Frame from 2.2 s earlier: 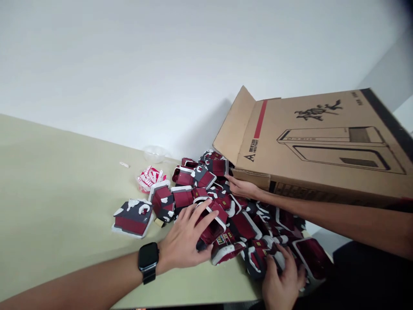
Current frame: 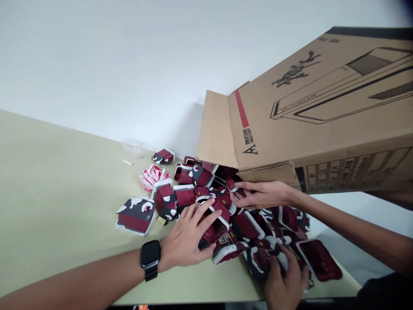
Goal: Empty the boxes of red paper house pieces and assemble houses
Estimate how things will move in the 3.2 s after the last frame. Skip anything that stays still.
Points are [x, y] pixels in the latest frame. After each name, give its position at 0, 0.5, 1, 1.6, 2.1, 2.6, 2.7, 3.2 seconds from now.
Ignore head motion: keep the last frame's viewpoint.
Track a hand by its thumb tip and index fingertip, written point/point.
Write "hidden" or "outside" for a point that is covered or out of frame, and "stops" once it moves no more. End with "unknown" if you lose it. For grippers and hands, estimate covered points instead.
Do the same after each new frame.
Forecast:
right hand: [274, 256]/[277, 245] [272, 256]/[276, 245] [272, 256]/[277, 245] [290, 233]/[302, 223] unknown

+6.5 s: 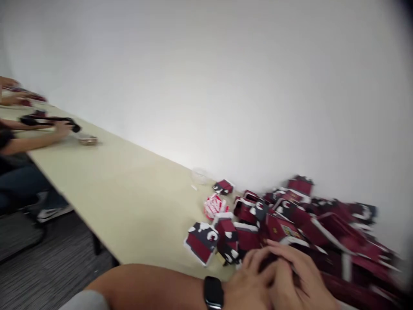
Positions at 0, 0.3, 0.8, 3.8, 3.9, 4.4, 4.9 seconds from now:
red house with snowy dark roof: [201, 243] [201, 243] [201, 243] [201, 243] [201, 243] [190, 249] [193, 253]
small red-and-white striped piece: hidden hidden hidden [202, 191] [203, 189] [185, 207] [185, 228]
left hand: outside/[301, 275] outside/[308, 278] outside/[309, 286] [202, 185]/[204, 192] [206, 187]/[206, 194] [187, 202]/[187, 207] [182, 228]/[193, 228]
right hand: [287, 260]/[274, 256] [288, 251]/[274, 252] unknown

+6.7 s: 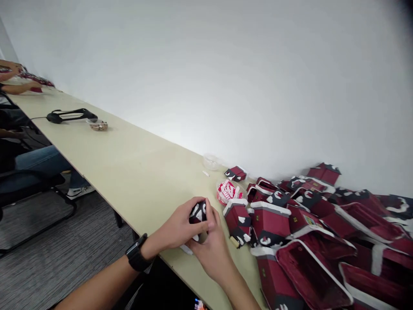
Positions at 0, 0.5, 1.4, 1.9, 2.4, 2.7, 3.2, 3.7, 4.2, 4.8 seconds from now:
red house with snowy dark roof: [197, 222] [132, 150] [114, 136] stops
red house with snowy dark roof: [237, 221] [237, 221] [228, 221] [198, 213] [214, 207] [217, 205] [213, 203] [211, 203] [209, 204] [191, 207]
small red-and-white striped piece: hidden hidden hidden [207, 175] [213, 189] [217, 189] [214, 199] [215, 201] [214, 204] hidden
left hand: [212, 219]/[210, 203] [150, 150]/[139, 137] [204, 173]/[203, 171] [210, 179]/[209, 176] [215, 194]/[216, 189] [224, 192]/[222, 192] [224, 192]/[219, 198] [224, 194]/[215, 201] [223, 200]/[214, 204] [203, 206]/[208, 194]
right hand: [184, 237]/[207, 199] [220, 251]/[220, 223] [232, 235]/[221, 210] [199, 230]/[190, 218] [223, 218]/[225, 198] [221, 218]/[234, 195] [215, 216]/[238, 192] [214, 216]/[237, 192] [211, 218]/[235, 194] [188, 233]/[212, 194]

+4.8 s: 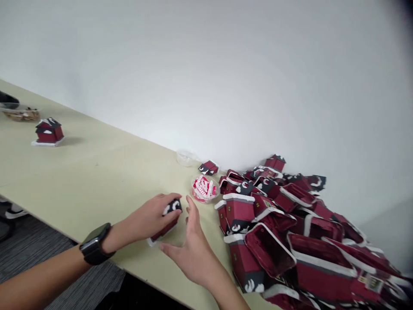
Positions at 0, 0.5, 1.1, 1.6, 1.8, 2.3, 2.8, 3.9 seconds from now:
red house with snowy dark roof: [165, 220] [75, 133] stops
red house with snowy dark roof: [269, 250] [262, 241] [260, 221] [251, 224] [273, 228] [265, 227] [265, 216] [267, 228]
left hand: [179, 209]/[183, 196] [140, 151]/[134, 144] [264, 255]/[243, 186] [240, 243]/[254, 182] [205, 172]/[206, 170] [202, 177]/[200, 179] [198, 178]/[199, 180] unknown
right hand: [164, 243]/[188, 196] [266, 243]/[260, 221] [274, 211]/[278, 210] [260, 220]/[251, 202] [279, 226]/[270, 208] [275, 232]/[264, 209] [273, 221]/[264, 214] [274, 234]/[265, 224]

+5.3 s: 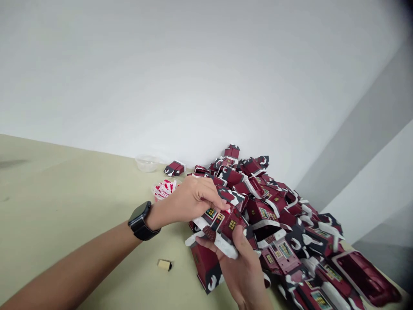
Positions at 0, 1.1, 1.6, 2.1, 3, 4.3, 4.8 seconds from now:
red house with snowy dark roof: [221, 221] hidden outside outside outside hidden hidden
red house with snowy dark roof: [191, 209] [191, 209] [191, 209] [191, 209] [161, 206] [199, 208] [207, 210]
small red-and-white striped piece: hidden hidden hidden hidden hidden [204, 195] [211, 202]
left hand: [213, 199]/[226, 216] [83, 229]/[83, 207] outside [168, 192]/[170, 189] [169, 161]/[171, 166] [200, 190]/[204, 195] [198, 191]/[209, 202]
right hand: [237, 223]/[225, 211] [164, 261]/[191, 217] unknown

